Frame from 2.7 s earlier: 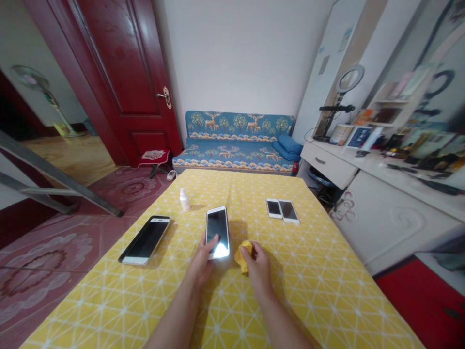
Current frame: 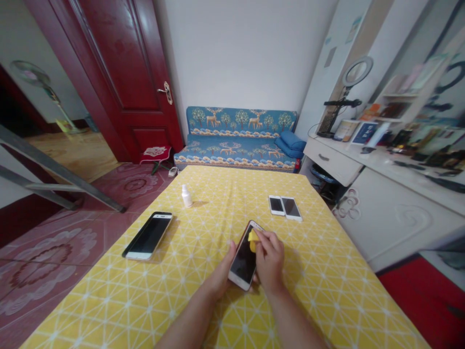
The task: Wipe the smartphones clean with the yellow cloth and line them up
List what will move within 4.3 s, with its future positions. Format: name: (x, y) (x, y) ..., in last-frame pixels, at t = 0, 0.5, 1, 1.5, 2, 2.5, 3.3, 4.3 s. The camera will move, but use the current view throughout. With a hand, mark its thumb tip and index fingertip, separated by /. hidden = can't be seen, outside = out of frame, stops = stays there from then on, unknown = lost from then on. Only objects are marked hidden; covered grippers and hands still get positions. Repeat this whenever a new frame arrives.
yellow cleaning cloth: (254, 239) (245, 249) (254, 236) (233, 250) (243, 243) (233, 258) (270, 240) (247, 244)
white smartphone in brown case: (246, 256) (248, 265) (247, 268) (232, 238) (229, 235) (237, 244) (249, 260) (232, 257)
left hand: (234, 241)/(258, 258) (236, 247)/(257, 259) (239, 249)/(256, 260) (226, 237)/(238, 244) (221, 234)/(228, 235) (231, 239)/(232, 229) (255, 272)/(253, 239) (228, 247)/(239, 246)
right hand: (261, 241)/(254, 229) (253, 250)/(244, 242) (258, 241)/(253, 231) (242, 255)/(233, 243) (249, 250)/(242, 239) (244, 263)/(234, 252) (272, 240)/(267, 238) (252, 245)/(249, 252)

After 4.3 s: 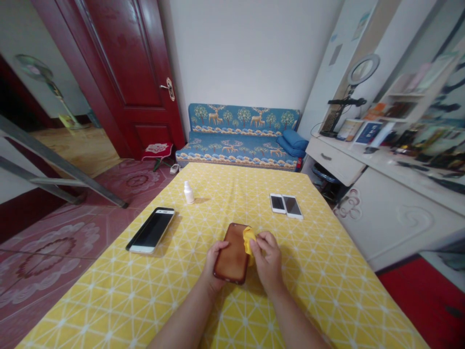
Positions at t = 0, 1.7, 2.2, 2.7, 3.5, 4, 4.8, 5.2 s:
yellow cleaning cloth: (248, 240) (239, 244) (214, 295) (226, 298) (226, 298) (226, 298) (221, 294) (218, 296)
white smartphone in brown case: (233, 253) hidden (209, 236) (230, 238) (311, 213) stops
right hand: (253, 241)/(251, 248) (242, 249)/(236, 236) (216, 282)/(215, 285) (233, 255)/(237, 233) (301, 219)/(314, 213) (312, 208)/(312, 205) (222, 274)/(218, 278) (214, 290)/(215, 277)

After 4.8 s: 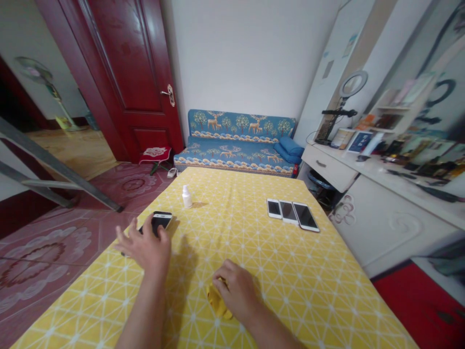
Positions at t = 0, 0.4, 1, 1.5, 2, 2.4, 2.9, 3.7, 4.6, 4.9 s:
yellow cleaning cloth: (218, 300) (216, 302) (219, 298) (219, 299) (217, 300) (251, 251) (237, 263) (255, 242) (214, 277) (222, 266)
white-backed smartphone: (156, 226) (159, 230) (181, 235) (182, 238) (196, 249) (222, 240) (237, 244) (244, 267) (227, 250) (221, 244)
left hand: (163, 227)/(154, 217) (165, 235)/(153, 224) (199, 236)/(190, 225) (195, 236)/(187, 226) (208, 245)/(193, 222) (222, 224)/(228, 226) (232, 234)/(246, 239) (245, 251)/(254, 254) unknown
right hand: (219, 280)/(215, 283) (211, 296)/(212, 283) (219, 287)/(216, 280) (217, 287)/(215, 284) (219, 300)/(214, 286) (252, 245)/(252, 242) (241, 255)/(237, 253) (265, 239)/(259, 231) (224, 274)/(213, 270) (231, 263)/(220, 261)

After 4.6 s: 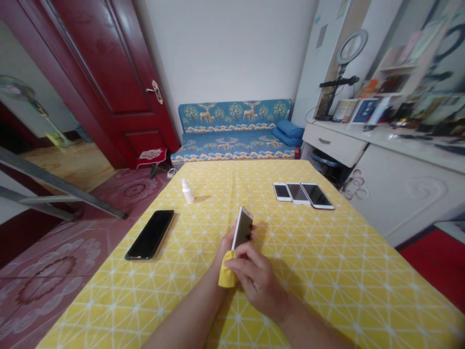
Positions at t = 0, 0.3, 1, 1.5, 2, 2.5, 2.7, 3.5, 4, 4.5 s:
yellow cleaning cloth: (227, 270) (234, 257) (251, 244) (272, 238) (258, 238) (227, 270) (236, 260) (254, 300) stops
white-backed smartphone: (237, 239) (230, 233) (248, 241) (252, 254) (247, 250) (234, 235) (232, 233) (220, 227) (254, 230) (315, 229)
right hand: (238, 265)/(225, 264) (244, 253)/(232, 253) (260, 241)/(254, 237) (279, 230)/(273, 223) (265, 231)/(258, 228) (236, 263)/(225, 264) (246, 256)/(236, 255) (248, 247)/(249, 258) (261, 236)/(263, 220) (310, 236)/(322, 225)

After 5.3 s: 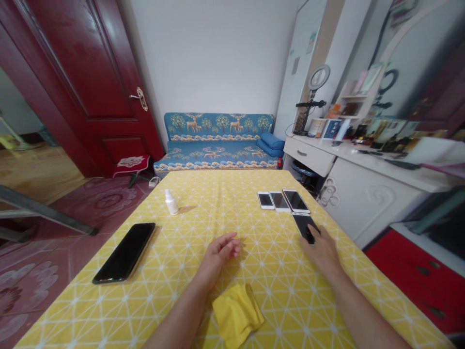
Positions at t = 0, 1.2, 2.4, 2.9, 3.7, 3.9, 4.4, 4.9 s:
yellow cleaning cloth: (238, 314) (218, 296) (232, 272) (259, 246) (225, 265) (247, 243) (236, 258) (220, 282)
black smartphone: (126, 252) (126, 252) (197, 234) (231, 247) (232, 252) (240, 263) (240, 267) (224, 244)
left hand: (236, 242)/(237, 234) (211, 233)/(214, 227) (203, 227)/(196, 224) (225, 238)/(236, 238) (222, 237)/(239, 250) (234, 242)/(255, 263) (235, 242)/(251, 261) (213, 234)/(232, 247)
right hand: (302, 236)/(310, 226) (228, 276)/(223, 280) (234, 256)/(235, 259) (261, 235)/(260, 235) (234, 260)/(224, 255) (253, 240)/(248, 232) (245, 253)/(236, 242) (230, 271)/(222, 271)

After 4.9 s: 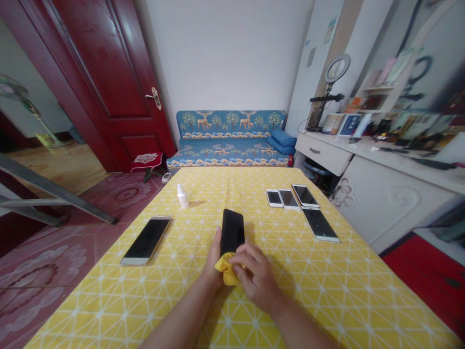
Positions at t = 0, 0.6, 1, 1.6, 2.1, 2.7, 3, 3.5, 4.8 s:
yellow cleaning cloth: (227, 269) (236, 259) (226, 270) (258, 236) (244, 244) (237, 283) (245, 281) stops
black smartphone: (232, 238) (222, 233) (231, 233) (251, 259) (255, 269) (220, 225) (237, 232) (288, 226) (296, 222)
left hand: (222, 228)/(239, 241) (212, 223)/(233, 232) (235, 232)/(226, 220) (252, 250)/(254, 234) (253, 255)/(257, 247) (216, 227)/(215, 221) (234, 233)/(232, 225) (246, 240)/(247, 229) (245, 241)/(246, 233)
right hand: (237, 263)/(229, 262) (242, 255)/(236, 255) (239, 265)/(230, 262) (265, 235)/(259, 229) (255, 243)/(245, 235) (241, 262)/(239, 265) (239, 256)/(243, 234) (283, 230)/(280, 219) (294, 238)/(287, 223)

